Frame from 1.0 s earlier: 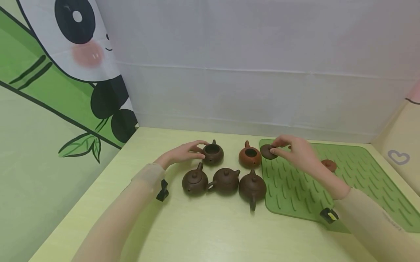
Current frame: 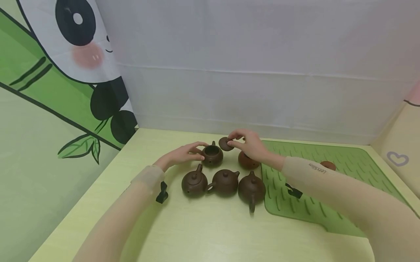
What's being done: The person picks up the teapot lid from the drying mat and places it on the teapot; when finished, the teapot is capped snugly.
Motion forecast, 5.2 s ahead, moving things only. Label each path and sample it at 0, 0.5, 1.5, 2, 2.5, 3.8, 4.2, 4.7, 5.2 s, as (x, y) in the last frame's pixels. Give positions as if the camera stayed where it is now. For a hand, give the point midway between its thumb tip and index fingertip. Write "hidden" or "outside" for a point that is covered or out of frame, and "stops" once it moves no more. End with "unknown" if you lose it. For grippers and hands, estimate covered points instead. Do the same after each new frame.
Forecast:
dark brown teapot lid: (226, 144) (212, 144) (211, 152) (212, 152) (212, 152) (212, 151) (212, 151) hidden hidden
left hand: (201, 151) (200, 150) (201, 151) (201, 151) (201, 151) (201, 150) (212, 148) (229, 153) (237, 154)
right hand: (221, 142) (208, 141) (205, 147) (205, 147) (205, 147) (229, 148) (247, 153) (278, 154) (305, 155)

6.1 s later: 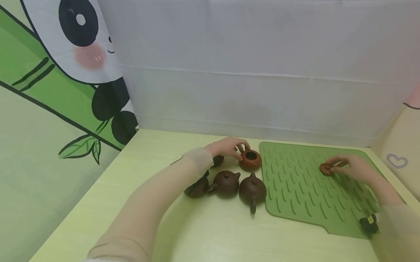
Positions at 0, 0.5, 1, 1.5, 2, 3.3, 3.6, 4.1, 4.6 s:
reddish-brown teapot lid: (327, 169) (327, 168) (307, 157) (280, 148) (262, 149) (248, 160) stops
right hand: (320, 166) (319, 165) (301, 156) (274, 146) (257, 147) (244, 157) stops

